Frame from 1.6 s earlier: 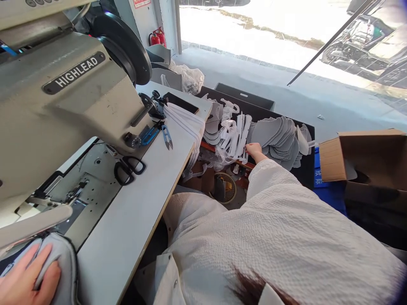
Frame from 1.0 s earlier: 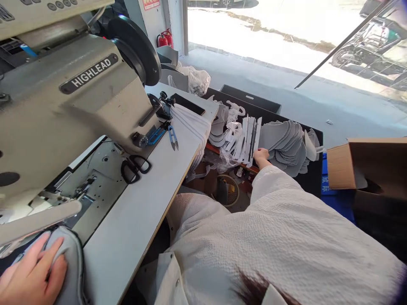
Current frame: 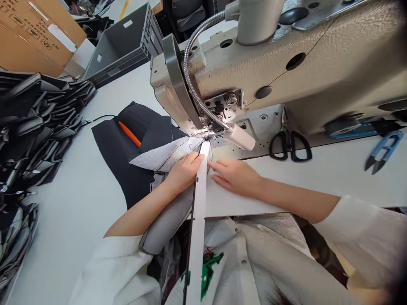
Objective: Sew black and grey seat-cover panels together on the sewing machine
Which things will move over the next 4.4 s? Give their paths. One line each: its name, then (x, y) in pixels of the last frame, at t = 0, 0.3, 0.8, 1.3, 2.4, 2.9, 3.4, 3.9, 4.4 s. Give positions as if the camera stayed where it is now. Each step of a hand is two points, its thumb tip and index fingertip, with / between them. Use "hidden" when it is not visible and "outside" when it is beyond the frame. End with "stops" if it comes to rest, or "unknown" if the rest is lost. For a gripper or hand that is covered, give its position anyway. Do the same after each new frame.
large black seat cover with orange stripe: (148, 158) (147, 157) (148, 155) (149, 154) (144, 157) (145, 154) (143, 153) (145, 152) (143, 174)
long white strip with black edge: (199, 219) (222, 219) (229, 221) (201, 211) (183, 188) (183, 184) (185, 187) (188, 190) (212, 188)
left hand: (197, 164)/(203, 158) (204, 159)/(206, 147) (205, 157)/(205, 145) (201, 162)/(205, 151) (203, 167)/(207, 156) (202, 166)/(205, 153) (202, 168)/(207, 154) (202, 171)/(208, 158) (212, 170)/(212, 153)
right hand: (210, 180)/(207, 171) (215, 168)/(216, 167) (216, 171)/(218, 172) (212, 163)/(211, 155) (186, 222)/(170, 215) (178, 214)/(174, 210) (175, 211)/(170, 206) (165, 211)/(160, 207) unknown

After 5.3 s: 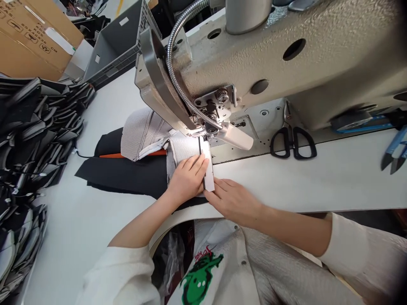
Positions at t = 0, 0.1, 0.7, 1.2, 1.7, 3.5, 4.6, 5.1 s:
large black seat cover with orange stripe: (141, 161) (141, 160) (138, 150) (132, 140) (131, 131) (130, 222) hidden (108, 220)
long white strip with black edge: (207, 161) (207, 158) (203, 145) (203, 143) hidden hidden hidden hidden
left hand: (204, 176)/(208, 161) (206, 176)/(208, 160) (204, 160)/(206, 153) (198, 148)/(201, 147) (197, 138)/(197, 139) (122, 157)/(118, 152) outside unknown
right hand: (212, 196)/(207, 191) (213, 192)/(208, 189) (212, 174)/(206, 166) (212, 168)/(204, 159) (212, 169)/(204, 162) (159, 202)/(132, 230) unknown

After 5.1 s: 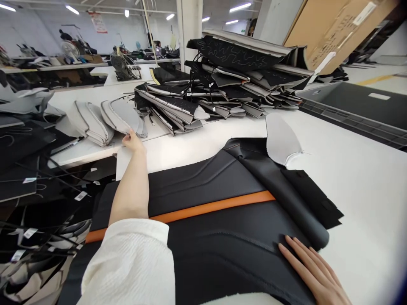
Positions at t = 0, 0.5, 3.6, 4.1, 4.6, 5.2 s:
large black seat cover with orange stripe: (207, 216) (199, 214) hidden (232, 218) stops
curved black panel with grey backing: (120, 116) (124, 116) hidden hidden hidden outside

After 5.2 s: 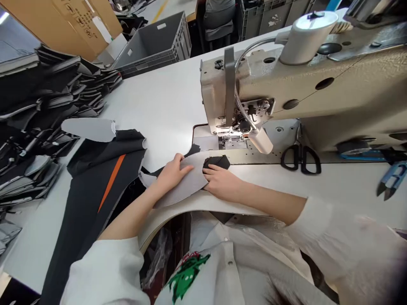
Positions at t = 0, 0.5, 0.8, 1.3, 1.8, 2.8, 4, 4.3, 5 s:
curved black panel with grey backing: (167, 169) (191, 166) (190, 166) (190, 163) (190, 162) (192, 160) (187, 129) (192, 123) (191, 115)
rounded grey fabric panel: (188, 180) (208, 177) (214, 174) (216, 172) (218, 170) (219, 170) (201, 152) (199, 151) (198, 147)
left hand: (190, 164)/(184, 160) (214, 165)/(214, 155) (216, 159)/(219, 150) (219, 157)/(221, 148) (220, 154)/(222, 146) (220, 152)/(222, 152) (218, 161)/(226, 153) (220, 157)/(225, 152) (220, 154)/(223, 151)
right hand: (206, 186)/(204, 186) (228, 186)/(221, 183) (235, 181)/(224, 181) (239, 180)/(227, 180) (240, 177)/(228, 177) (239, 179)/(229, 177) unknown

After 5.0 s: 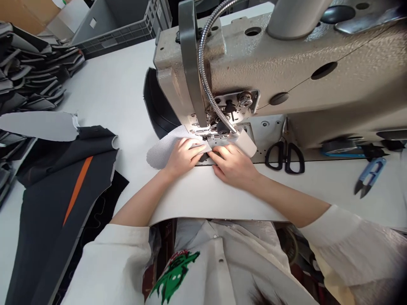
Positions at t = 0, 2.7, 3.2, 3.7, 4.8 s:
curved black panel with grey backing: (160, 108) (142, 139) (142, 139) (139, 139) (149, 145)
rounded grey fabric panel: (173, 147) (149, 174) (149, 174) (153, 170) (172, 170)
white tape with blue stripes: hidden (263, 258) (253, 225) (217, 204) (207, 204)
left hand: (201, 152)/(205, 148) (254, 275)/(270, 236) (205, 193)/(203, 194) (196, 166)/(201, 159) (195, 183)/(192, 163)
right hand: (215, 164)/(208, 154) (264, 249)/(248, 239) (321, 257)/(312, 253) (229, 234)/(217, 230) (199, 180)/(198, 153)

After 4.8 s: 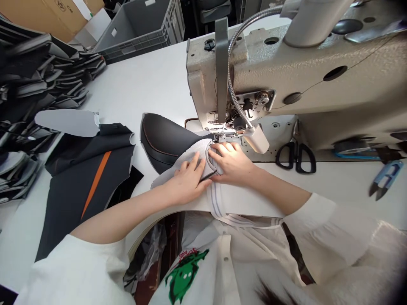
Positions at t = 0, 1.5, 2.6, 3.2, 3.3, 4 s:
curved black panel with grey backing: (167, 141) (166, 147) (177, 134) (176, 127) (174, 127) (182, 96)
rounded grey fabric panel: (186, 166) (194, 181) (202, 171) (190, 158) (191, 157) (183, 135)
white tape with blue stripes: (218, 200) (221, 200) (233, 196) (235, 199) (234, 197) (233, 193)
left hand: (207, 178)/(204, 161) (204, 161)/(207, 148) (215, 151)/(216, 143) (212, 167)/(217, 154) (213, 167)/(219, 154) (203, 143)/(214, 145)
right hand: (210, 177)/(209, 151) (209, 178)/(207, 153) (221, 162)/(218, 144) (221, 166)/(217, 151) (222, 164)/(215, 151) (219, 155)/(216, 145)

